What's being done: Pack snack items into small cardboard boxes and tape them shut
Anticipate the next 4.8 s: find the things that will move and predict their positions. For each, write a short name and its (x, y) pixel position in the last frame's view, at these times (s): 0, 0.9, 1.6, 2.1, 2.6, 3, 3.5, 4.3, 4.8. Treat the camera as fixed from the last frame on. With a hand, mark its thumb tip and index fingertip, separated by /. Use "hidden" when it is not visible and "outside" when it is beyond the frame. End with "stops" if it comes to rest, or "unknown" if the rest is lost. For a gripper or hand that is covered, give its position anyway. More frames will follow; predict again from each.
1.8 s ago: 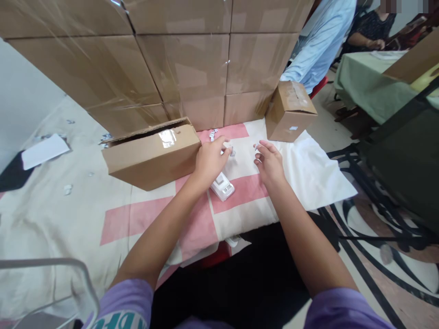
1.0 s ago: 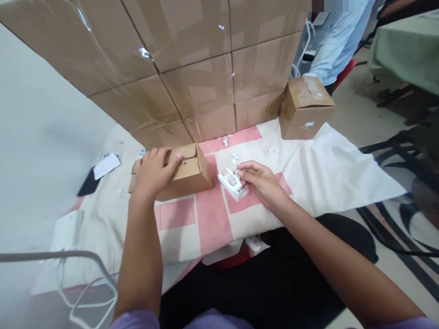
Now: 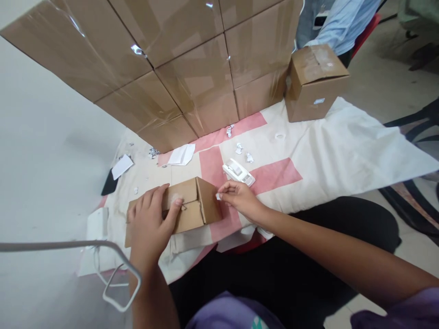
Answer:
right hand: (215, 197)/(220, 194) (216, 200)/(217, 188) (218, 201)/(218, 189) (217, 201)/(218, 190) (217, 201)/(219, 201) (222, 210)/(213, 204) (225, 213)/(215, 198) (224, 213)/(215, 198) (224, 208)/(219, 203)

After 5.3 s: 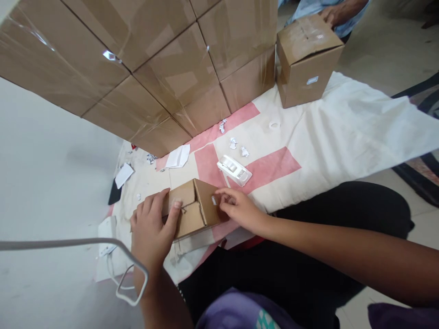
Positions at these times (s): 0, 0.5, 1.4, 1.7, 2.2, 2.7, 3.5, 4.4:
small brown cardboard box: (184, 208) (184, 208) (184, 209) (184, 208) (184, 208) (184, 209) (180, 209) (327, 73)
left hand: (175, 202)/(171, 193) (175, 201)/(170, 193) (175, 201)/(170, 192) (175, 202)/(170, 192) (175, 201)/(170, 193) (176, 201)/(170, 192) (158, 210)/(154, 202) (199, 191)/(201, 188)
right hand: (221, 206)/(214, 198) (220, 204)/(222, 205) (220, 191)/(226, 204) (219, 191)/(225, 204) (221, 190)/(223, 203) (217, 199)/(214, 198) (204, 229)/(204, 163) (305, 100)/(381, 70)

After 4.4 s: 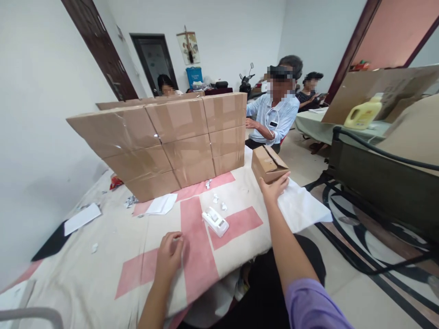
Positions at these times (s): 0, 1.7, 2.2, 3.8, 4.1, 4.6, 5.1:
small brown cardboard box: (269, 167) (262, 155) stops
small brown cardboard box: hidden (113, 157) (136, 159) (53, 211) (112, 233) (166, 237) (166, 239)
red snack packet: (116, 182) hidden (110, 177) hidden (108, 262) (165, 282) outside
right hand: (260, 179)/(289, 173) (84, 176)/(89, 167) (121, 172)/(126, 168) (18, 255)/(56, 231) (111, 254)/(108, 245) (206, 213)/(212, 226) (201, 215)/(206, 228)

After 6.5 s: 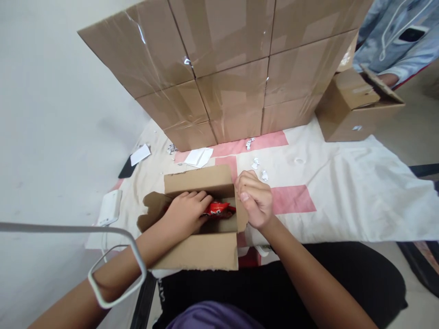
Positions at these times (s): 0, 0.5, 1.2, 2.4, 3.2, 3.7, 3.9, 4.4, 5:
small brown cardboard box: (195, 219) (196, 222) (190, 222) (195, 212) (195, 178) (188, 176) stops
red snack packet: (214, 209) (214, 212) (202, 232) hidden hidden hidden hidden hidden hidden
left hand: (206, 213)/(208, 205) (214, 216)/(204, 204) (184, 224)/(186, 213) (170, 230)/(181, 214) (191, 193)/(191, 174) (269, 200)/(269, 181) (265, 195)/(255, 172) (265, 196)/(254, 172) (271, 203)/(254, 172)
right hand: (242, 193)/(247, 207) (242, 192)/(247, 208) (244, 201)/(239, 206) (218, 207)/(211, 203) (256, 176)/(257, 192) (256, 185)/(257, 191) (255, 187)/(254, 190) (257, 190)/(259, 200) (260, 200)/(273, 214)

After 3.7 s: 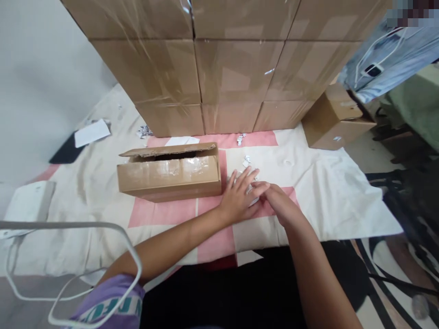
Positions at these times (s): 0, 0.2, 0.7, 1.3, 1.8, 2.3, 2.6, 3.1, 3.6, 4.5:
left hand: (264, 202)/(268, 182) (259, 196)/(253, 171) (259, 197)/(252, 171) (264, 205)/(253, 171) (263, 206)/(252, 171) (264, 206)/(252, 171) (265, 208)/(253, 171) (265, 209)/(256, 172) (261, 208)/(255, 172) (261, 205)/(252, 168)
right hand: (254, 185)/(252, 192) (252, 187)/(250, 191) (255, 191)/(256, 202) (258, 203)/(269, 218) (258, 203)/(269, 222) (257, 203)/(266, 220) (257, 204)/(268, 219) (257, 204)/(269, 218) (257, 205)/(268, 218) (255, 209)/(267, 218)

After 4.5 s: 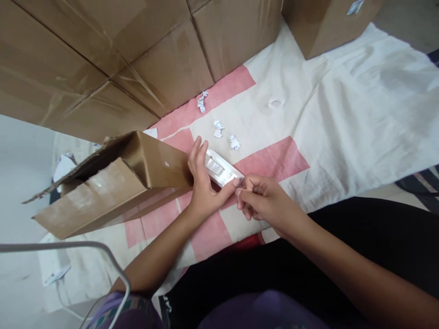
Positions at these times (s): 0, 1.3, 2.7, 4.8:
white tape dispenser: (223, 170) (224, 168) (226, 169) (234, 160)
right hand: (235, 192)/(254, 198) (250, 198)/(254, 206) (241, 197)/(257, 210) unknown

